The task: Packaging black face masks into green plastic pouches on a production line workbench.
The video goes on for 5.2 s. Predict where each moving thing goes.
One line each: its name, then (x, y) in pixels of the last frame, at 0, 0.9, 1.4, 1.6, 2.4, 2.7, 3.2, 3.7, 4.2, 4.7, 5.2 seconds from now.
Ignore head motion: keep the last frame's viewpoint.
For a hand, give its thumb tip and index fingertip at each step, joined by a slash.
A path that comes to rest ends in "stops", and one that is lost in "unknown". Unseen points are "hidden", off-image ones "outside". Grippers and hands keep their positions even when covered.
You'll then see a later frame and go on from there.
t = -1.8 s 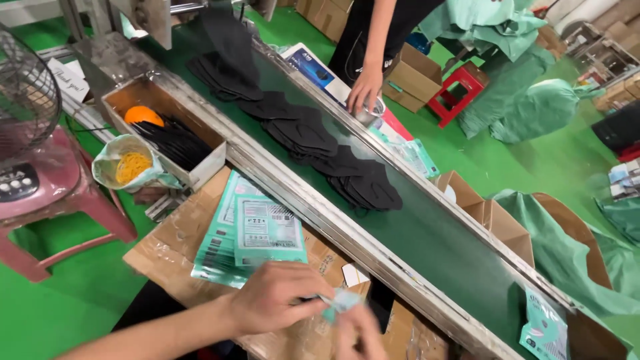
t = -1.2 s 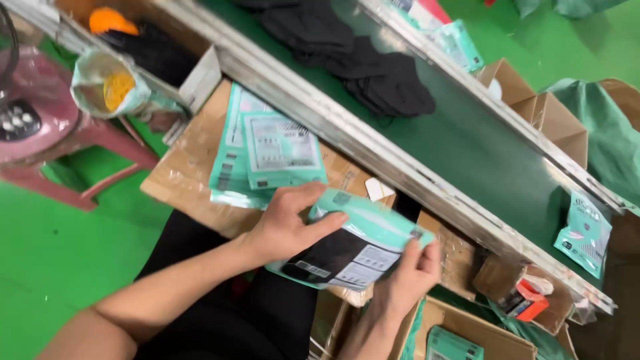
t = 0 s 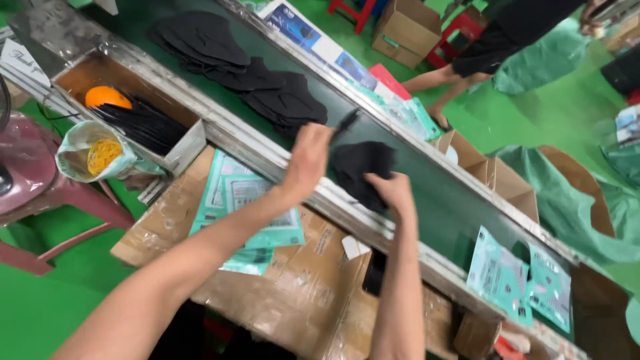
green plastic pouch: (262, 212) (262, 212) (262, 212) (274, 192) (328, 240) (345, 226) (350, 242) (373, 294) (360, 298) (436, 277) (551, 266)
stack of black masks: (362, 170) (348, 272) (350, 268) (365, 265) (333, 271) (351, 262) (354, 249) (368, 303) (350, 297) (413, 270) hidden
left hand: (324, 145)/(333, 131) (336, 281)/(348, 231) (331, 282)/(340, 237) (291, 228)/(294, 221) (322, 284)/(320, 280) (333, 270)/(332, 250) (349, 344)/(357, 336) (356, 263)/(354, 257) (353, 264)/(349, 261) (358, 251)/(362, 209) (329, 141)/(339, 130)
right hand: (368, 175)/(373, 177) (333, 290)/(369, 264) (353, 283)/(361, 277) (375, 277)/(375, 271) (339, 265)/(349, 260) (349, 261)/(366, 251) (365, 283)/(367, 287) (409, 298)/(411, 292) (393, 298)/(394, 299) (473, 295)/(504, 305) (372, 147)/(389, 144)

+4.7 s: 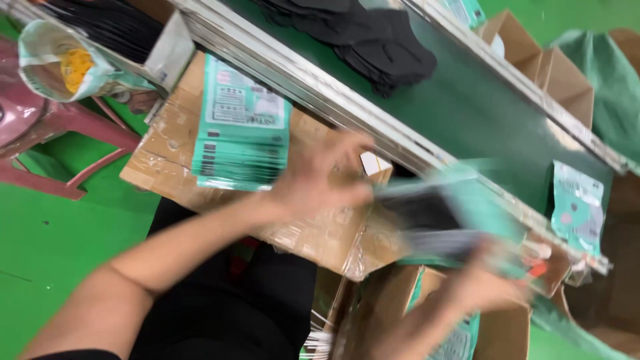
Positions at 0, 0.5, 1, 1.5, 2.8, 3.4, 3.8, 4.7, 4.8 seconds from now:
green plastic pouch: (450, 215) (595, 206) (595, 206) hidden hidden hidden hidden hidden hidden
green plastic pouch: (245, 102) (245, 102) (245, 102) (245, 102) (331, 149) (344, 183) (348, 221) (353, 237) (355, 236)
stack of black masks: (392, 52) (377, 56) (381, 185) (344, 203) (322, 210) (339, 185) (324, 229) (323, 249) (323, 248)
left hand: (364, 188)/(369, 140) (334, 58)/(346, 42) (345, 185)/(366, 162) (332, 211)/(338, 169) (318, 192)/(320, 182) (337, 263)/(348, 250) (333, 192)/(328, 186) (343, 221)/(342, 213) (348, 225)/(345, 218)
right hand: (489, 233)/(523, 244) (387, 65)/(408, 60) (383, 212)/(440, 183) (339, 223)/(361, 201) (353, 198)/(369, 188) (360, 222)/(362, 219) (389, 222)/(402, 213) (382, 231)/(378, 228) (376, 239)/(373, 230)

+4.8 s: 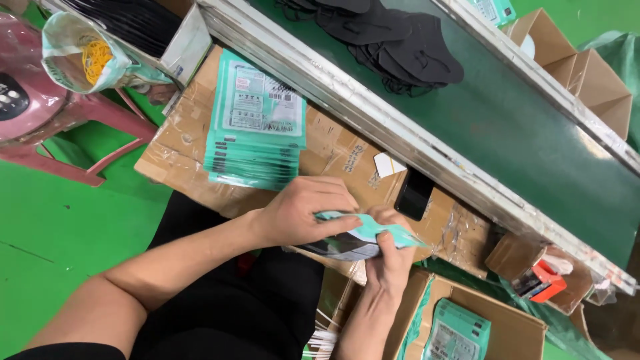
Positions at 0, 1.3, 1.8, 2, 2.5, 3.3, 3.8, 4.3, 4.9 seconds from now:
green plastic pouch: (362, 234) (622, 226) stops
green plastic pouch: (260, 102) (260, 102) (260, 102) (260, 102) (236, 102) (375, 154) (373, 166) (376, 212) (372, 225)
stack of black masks: (415, 55) (377, 204) (363, 196) (368, 195) (297, 159) (347, 216) (397, 168) (360, 231) (358, 246)
left hand: (357, 221)/(354, 213) (343, 220)/(362, 162) (346, 216)/(362, 162) (350, 209)/(359, 156) (280, 142)/(291, 127) (334, 183)/(320, 136) (364, 226)/(370, 212) (360, 194)/(359, 185) (369, 221)/(367, 209)
right hand: (386, 236)/(383, 226) (359, 211)/(397, 189) (351, 213)/(394, 188) (377, 208)/(388, 196) (323, 151)/(333, 140) (373, 206)/(386, 191) (378, 209)/(375, 204) (413, 229)/(431, 220) (399, 232)/(401, 223)

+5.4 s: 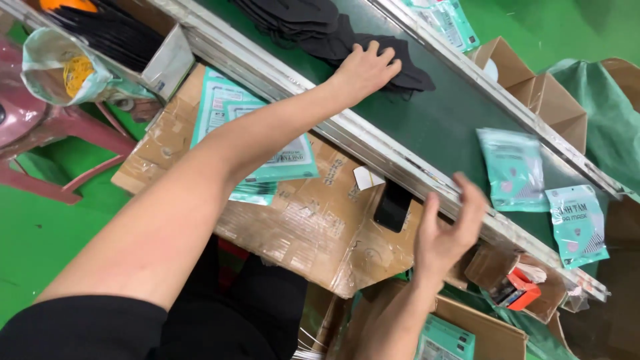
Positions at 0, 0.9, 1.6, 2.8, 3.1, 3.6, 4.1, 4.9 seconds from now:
green plastic pouch: (280, 150) (280, 150) (280, 150) (271, 138) (261, 130) (254, 130) stops
stack of black masks: (392, 68) (349, 225) (348, 216) (338, 213) (419, 230) (444, 236) stops
stack of black masks: hidden hidden (390, 75) (390, 75) (390, 75) (385, 67) (416, 200) (353, 212)
left hand: (374, 77)/(397, 58) (331, 243)/(356, 186) (326, 229)/(348, 188) (282, 154)/(281, 150) (295, 156)/(304, 142) (362, 58)/(374, 41) (385, 187)/(407, 176) (295, 196)/(302, 186)
right hand: (432, 194)/(457, 177) (329, 243)/(363, 199) (353, 228)/(359, 219) (358, 203)/(359, 203) (442, 222)/(447, 228) (469, 236)/(484, 242) (396, 204)/(456, 186) (367, 220)/(378, 208)

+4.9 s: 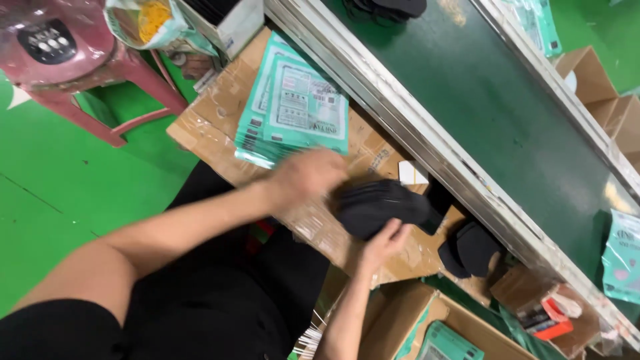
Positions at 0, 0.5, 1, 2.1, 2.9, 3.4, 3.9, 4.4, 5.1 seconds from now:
green plastic pouch: (309, 108) (321, 129) (390, 148) (383, 225) (598, 193) stops
green plastic pouch: hidden (297, 90) (297, 90) (297, 90) (297, 90) (297, 90) (297, 90) (297, 90) (355, 146)
stack of black masks: (382, 208) (341, 184) (362, 209) (355, 229) hidden hidden hidden hidden hidden
stack of black masks: (388, 8) (388, 8) (388, 8) (388, 8) (482, 78) (497, 97) (388, 202) (392, 200) (331, 190)
left hand: (333, 183)/(342, 174) (322, 164)/(328, 156) (351, 182)/(343, 134) (376, 191)/(370, 185) (428, 56)/(444, 39) (459, 87)/(476, 78) (359, 224)/(382, 165) (345, 181)/(360, 169) (334, 158)/(336, 149)
right hand: (395, 219)/(408, 209) (362, 178)/(360, 170) (386, 203)/(399, 191) (436, 234)/(432, 233) (552, 220)/(619, 229) (450, 218)/(463, 206) (372, 215)/(419, 197) (406, 210)/(407, 203) (350, 178)/(364, 182)

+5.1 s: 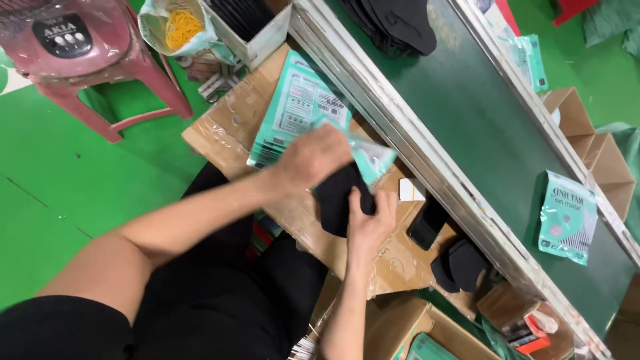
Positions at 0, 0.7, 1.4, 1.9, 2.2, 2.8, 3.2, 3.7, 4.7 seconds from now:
green plastic pouch: (365, 158) (366, 133) (406, 215) (382, 242) (413, 240) (566, 231) stops
green plastic pouch: (305, 102) (305, 102) (305, 102) (305, 102) (305, 102) (305, 102) (305, 102) (305, 102) (346, 127)
stack of black masks: (342, 198) (383, 182) (394, 221) (371, 246) (391, 242) hidden hidden hidden hidden
stack of black masks: (395, 25) (395, 25) (395, 25) (395, 25) (395, 25) (478, 102) (446, 227) (388, 221) (344, 189)
left hand: (345, 168)/(348, 159) (365, 191)/(361, 176) (393, 192)/(393, 184) (390, 212)/(385, 208) (410, 219)/(409, 200) (444, 103)/(472, 91) (403, 216)/(430, 199) (367, 238)/(399, 183) (345, 159)/(353, 153)
right hand: (354, 188)/(367, 193) (374, 219)/(378, 206) (429, 245)/(443, 239) (425, 246)/(424, 252) (437, 245)/(452, 243) (449, 243)/(462, 235) (415, 228)/(454, 220) (372, 229)/(424, 211) (362, 188)/(367, 187)

